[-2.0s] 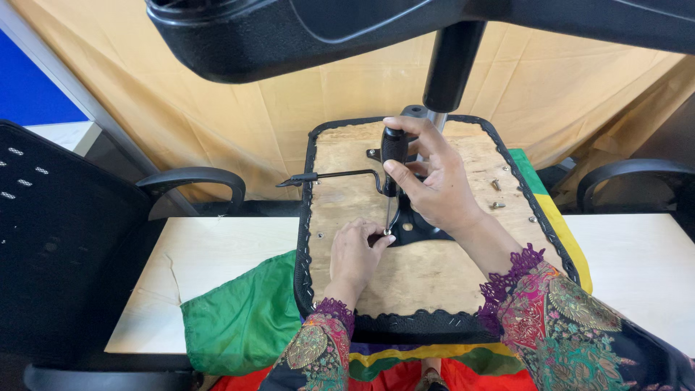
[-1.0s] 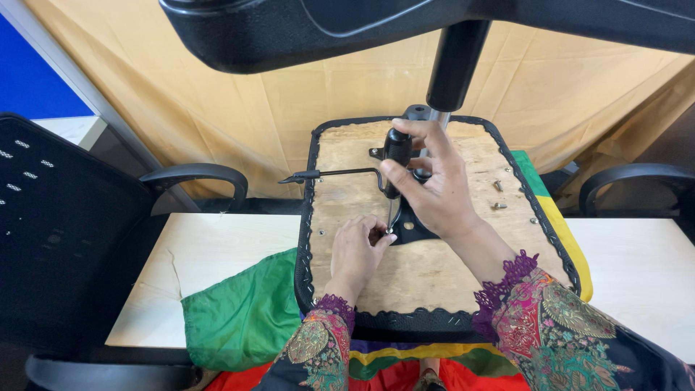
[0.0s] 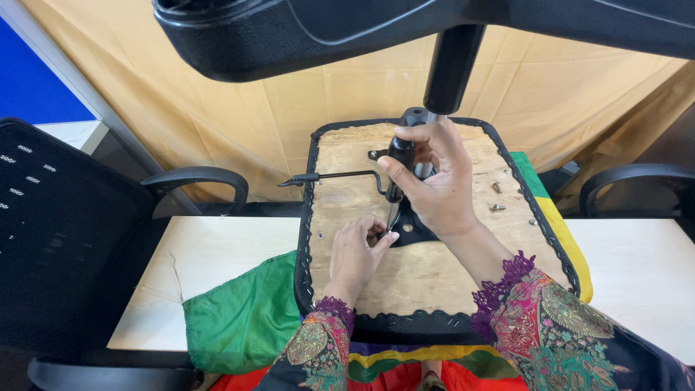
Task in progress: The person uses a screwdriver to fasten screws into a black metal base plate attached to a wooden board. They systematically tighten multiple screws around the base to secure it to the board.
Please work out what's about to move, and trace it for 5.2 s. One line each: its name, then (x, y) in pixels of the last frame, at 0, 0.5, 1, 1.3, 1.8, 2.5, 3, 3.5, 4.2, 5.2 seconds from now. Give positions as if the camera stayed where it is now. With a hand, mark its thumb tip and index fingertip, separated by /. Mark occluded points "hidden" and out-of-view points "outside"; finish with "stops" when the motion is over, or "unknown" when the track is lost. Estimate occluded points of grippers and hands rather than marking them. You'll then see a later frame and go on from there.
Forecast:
right hand: (381, 161)/(398, 137) (385, 158)/(391, 134) (394, 156)/(396, 134) (398, 158)/(395, 132) (375, 162)/(395, 139) (402, 158)/(394, 142) (386, 160)/(399, 142) (379, 164)/(396, 149) (391, 156)/(386, 143) (371, 167)/(385, 147)

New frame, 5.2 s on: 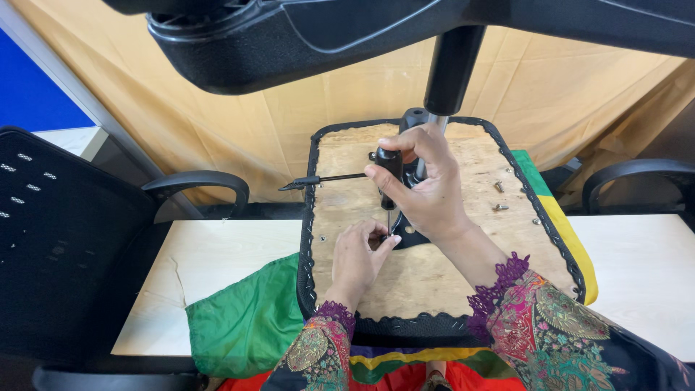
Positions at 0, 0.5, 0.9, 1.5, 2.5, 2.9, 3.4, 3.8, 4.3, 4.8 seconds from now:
right hand: (373, 170)/(386, 149) (382, 163)/(399, 146) (393, 154)/(400, 140) (381, 170)/(388, 144) (397, 160)/(394, 146) (384, 165)/(399, 147) (384, 163)/(394, 147) (396, 158)/(396, 140) (391, 162)/(383, 148) (389, 165)/(383, 147)

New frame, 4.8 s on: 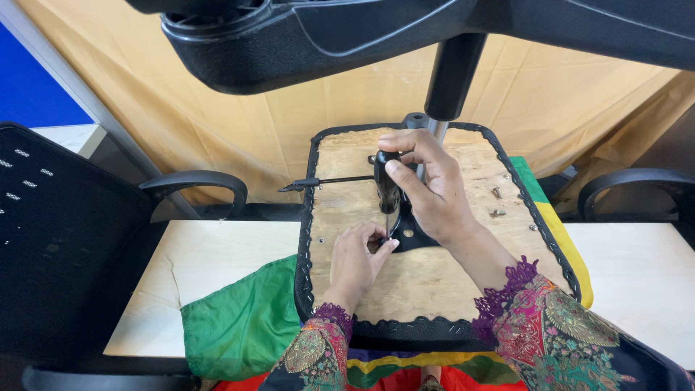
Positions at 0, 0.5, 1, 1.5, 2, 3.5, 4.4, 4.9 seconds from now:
right hand: (390, 167)/(385, 149) (374, 172)/(390, 154) (370, 173)/(382, 156) (376, 165)/(390, 156) (383, 165)/(382, 152) (372, 171)/(393, 155) (385, 160)/(385, 153) (396, 162)/(385, 153)

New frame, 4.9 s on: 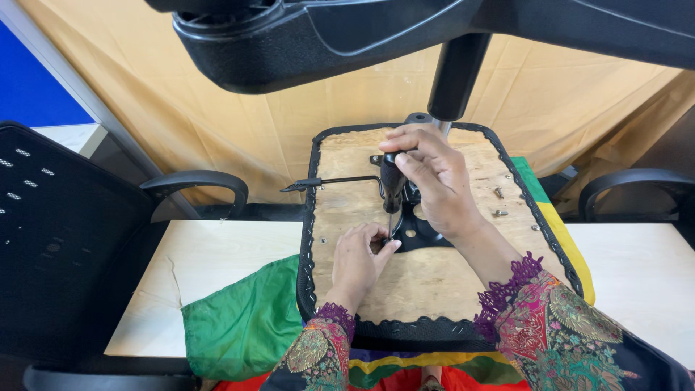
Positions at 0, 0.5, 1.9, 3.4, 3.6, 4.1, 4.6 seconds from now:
right hand: (400, 162)/(388, 152) (385, 166)/(392, 151) (395, 155)/(397, 148) (380, 169)/(401, 156) (404, 162)/(395, 151) (399, 170)/(401, 151) (381, 172)/(400, 154)

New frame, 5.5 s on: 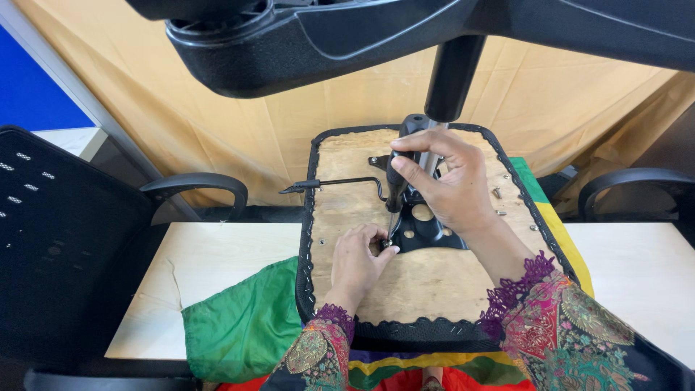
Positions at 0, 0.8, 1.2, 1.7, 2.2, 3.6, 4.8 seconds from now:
black-handled screwdriver: (396, 189) (394, 190) (399, 192) (396, 193) (401, 188) (393, 196) (386, 202)
right hand: (396, 165)/(398, 150) (394, 168)/(395, 154) (387, 168)/(406, 156) (379, 173)/(403, 160) (392, 167)/(400, 153) (389, 176)/(390, 152) (393, 188)/(384, 173)

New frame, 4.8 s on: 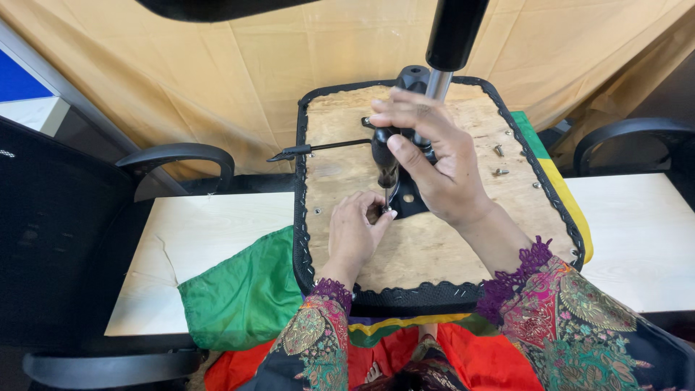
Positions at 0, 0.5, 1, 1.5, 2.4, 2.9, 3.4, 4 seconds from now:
black-handled screwdriver: (386, 164) (392, 162) (396, 162) (404, 164) (401, 156) (396, 156) (394, 158) (390, 157)
right hand: (394, 149)/(383, 131) (394, 148)/(389, 123) (387, 142)/(391, 118) (383, 139)/(412, 120) (399, 125)/(400, 109) (397, 129)/(398, 114) (406, 127)/(396, 120) (392, 134)/(388, 116)

